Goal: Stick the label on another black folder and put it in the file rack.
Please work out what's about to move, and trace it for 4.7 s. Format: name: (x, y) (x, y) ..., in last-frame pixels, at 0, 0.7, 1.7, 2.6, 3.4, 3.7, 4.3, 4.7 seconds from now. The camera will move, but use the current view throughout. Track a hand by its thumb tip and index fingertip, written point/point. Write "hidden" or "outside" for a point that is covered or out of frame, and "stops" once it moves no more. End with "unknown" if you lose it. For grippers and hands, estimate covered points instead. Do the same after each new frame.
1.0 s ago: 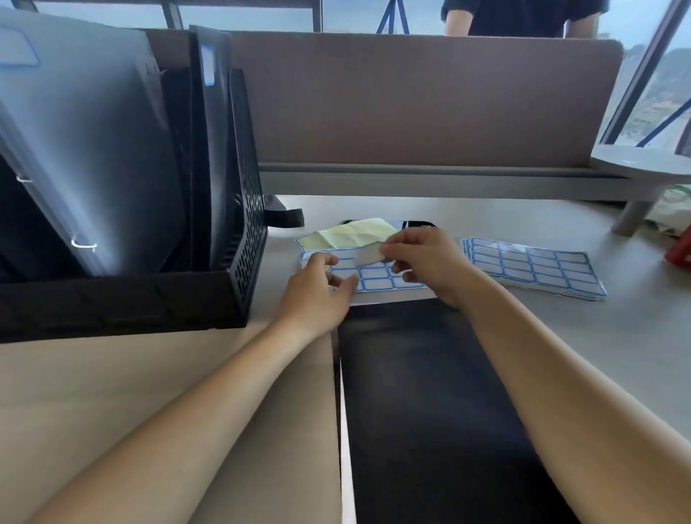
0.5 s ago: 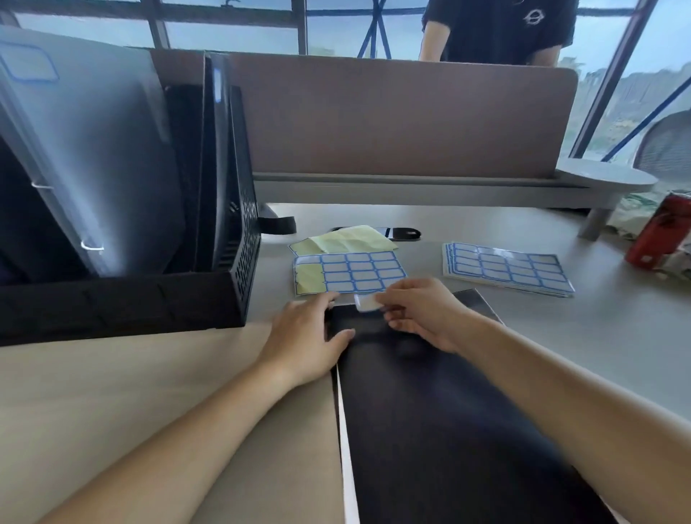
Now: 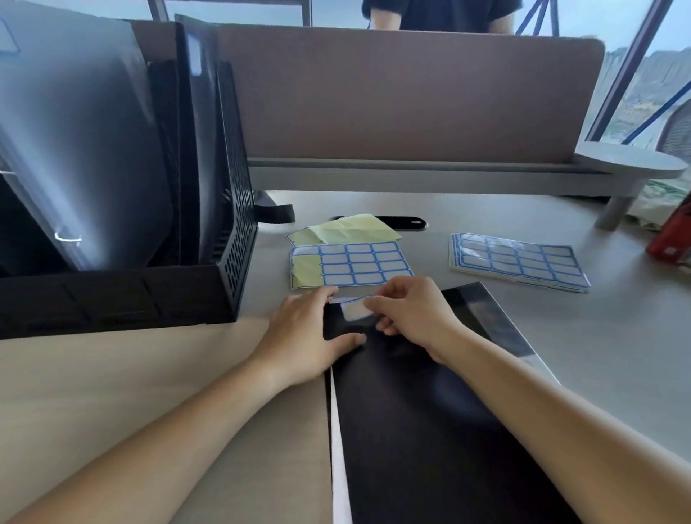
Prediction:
small white label with blue border: (356, 310) (347, 310) (342, 311) (348, 314) (355, 314) (358, 315) (348, 314) (346, 315)
left hand: (365, 333)/(335, 280) (353, 333)/(337, 325) (322, 360)/(321, 361) (343, 330)/(341, 327) (375, 356)/(365, 308) (371, 356)/(366, 312) (347, 335)/(341, 318) (356, 341)/(344, 317)
right hand: (366, 300)/(374, 305) (357, 302)/(365, 305) (352, 303)/(362, 308) (355, 308)/(363, 312) (391, 289)/(387, 299) (389, 290)/(385, 303) (381, 300)/(354, 304) (376, 309)/(346, 313)

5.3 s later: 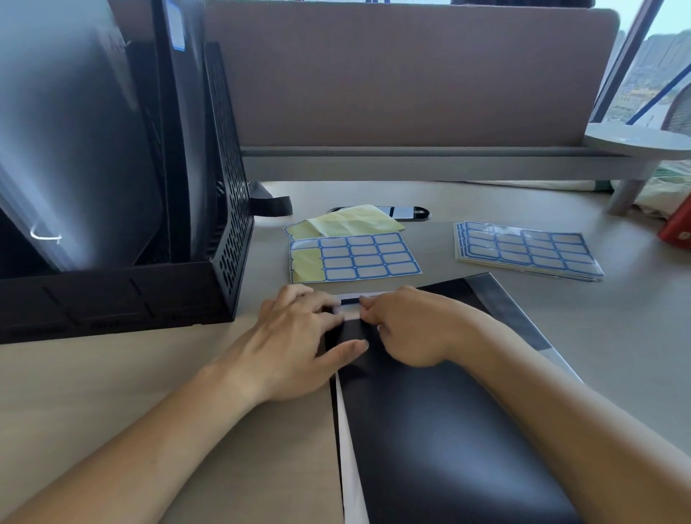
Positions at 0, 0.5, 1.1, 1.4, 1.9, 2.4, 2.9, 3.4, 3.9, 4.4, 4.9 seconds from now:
small white label with blue border: (351, 312) (349, 311) (358, 318) (364, 330) (358, 335) outside hidden outside outside outside (40, 15)
black folder with grey spine: (453, 400) (453, 400) (453, 400) (450, 398) (435, 394) (353, 212) outside outside outside (126, 80) (150, 139)
left hand: (367, 343)/(349, 318) (369, 349)/(356, 313) (381, 397)/(341, 336) (466, 428)/(414, 358) (369, 385)/(356, 382) (215, 161)/(231, 113) outside outside outside (31, 62)/(14, 12) (67, 119)/(8, 64)
right hand: (385, 325)/(371, 335) (387, 323)/(363, 323) (468, 311)/(479, 299) (526, 348)/(554, 380) (536, 357)/(541, 358) (494, 140)/(479, 137) (194, 16)/outside (24, 59)/outside (3, 66)/outside (69, 64)/(111, 47) (97, 111)/(114, 65)

